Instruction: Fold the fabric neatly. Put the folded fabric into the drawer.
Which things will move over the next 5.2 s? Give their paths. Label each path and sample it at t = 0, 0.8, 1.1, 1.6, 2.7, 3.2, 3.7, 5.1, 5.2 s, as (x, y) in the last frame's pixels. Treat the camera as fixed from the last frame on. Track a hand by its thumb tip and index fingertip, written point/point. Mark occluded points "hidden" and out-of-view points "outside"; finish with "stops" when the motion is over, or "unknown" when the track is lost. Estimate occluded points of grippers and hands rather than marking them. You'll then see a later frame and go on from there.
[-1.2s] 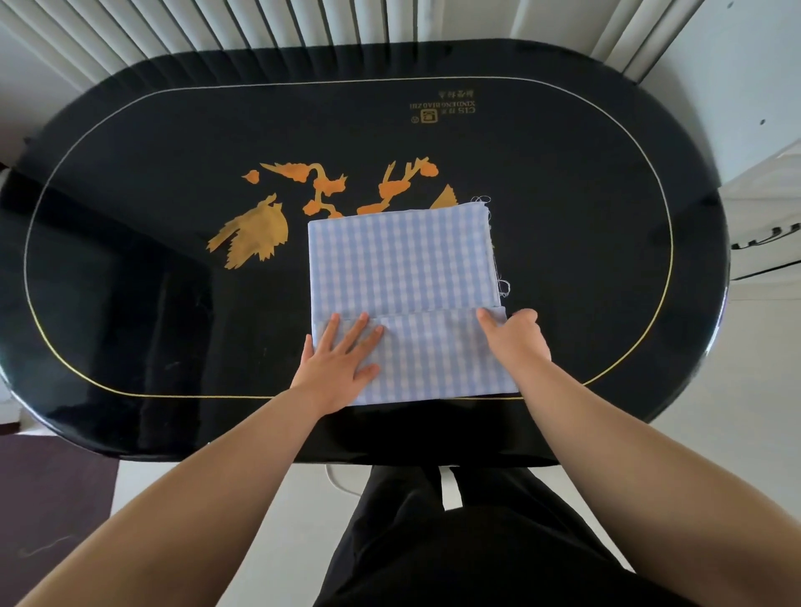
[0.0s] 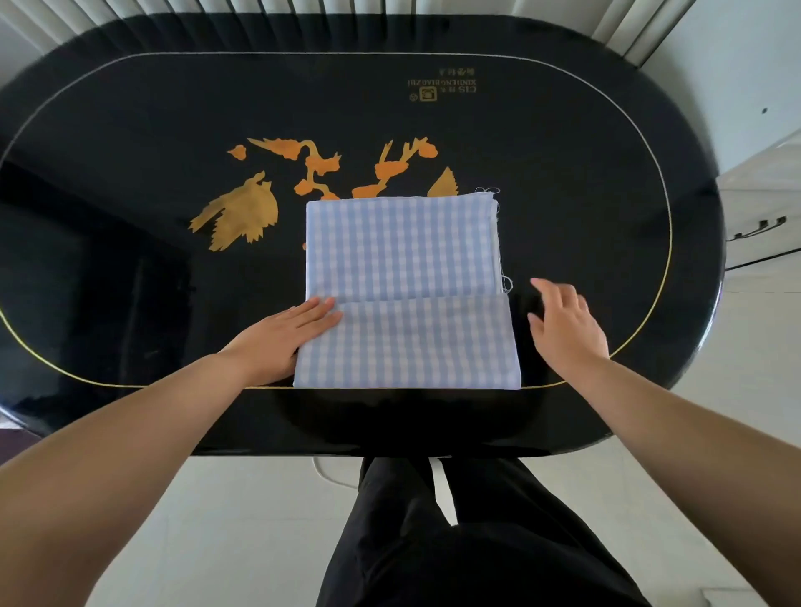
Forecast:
blue and white checkered fabric: (407, 293) (411, 281) (425, 307) (453, 361) outside outside outside outside outside
left hand: (317, 353)/(336, 303) (340, 307)/(336, 299) (327, 306)/(321, 329) (357, 325)/(351, 348) (663, 376)/(619, 390) outside outside outside outside
right hand: (525, 313)/(533, 282) (499, 353)/(484, 300) (515, 308)/(521, 318) (559, 378)/(560, 387) outside outside outside outside outside

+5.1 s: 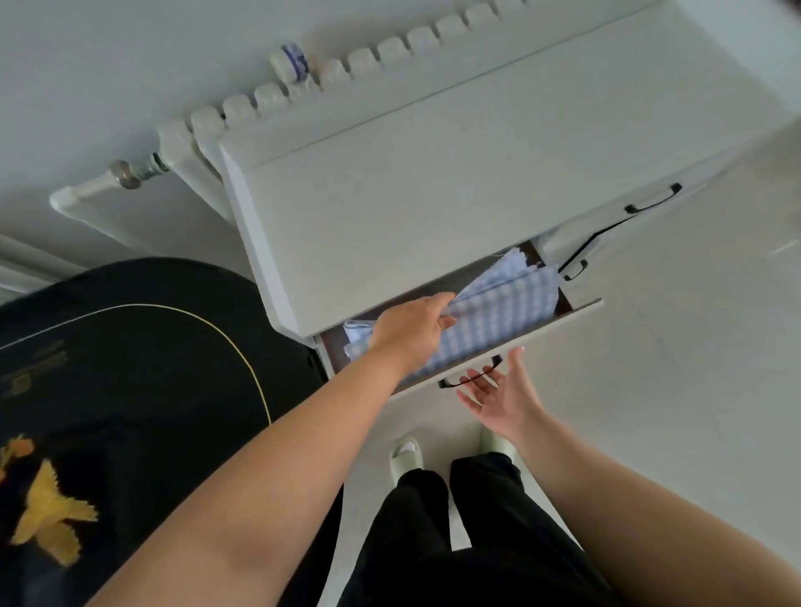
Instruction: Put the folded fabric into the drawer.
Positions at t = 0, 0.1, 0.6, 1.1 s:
blue and white checkered fabric: (466, 318) (466, 326) (448, 319) hidden
white drawer with black handle: (466, 355) (467, 361) (467, 358) (434, 297)
left hand: (450, 312)/(450, 291) (451, 310)/(450, 297) (396, 306)/(378, 277) (388, 319)/(379, 274)
right hand: (513, 344)/(471, 363) (512, 347)/(474, 363) (479, 379)/(476, 372) (425, 302)/(429, 291)

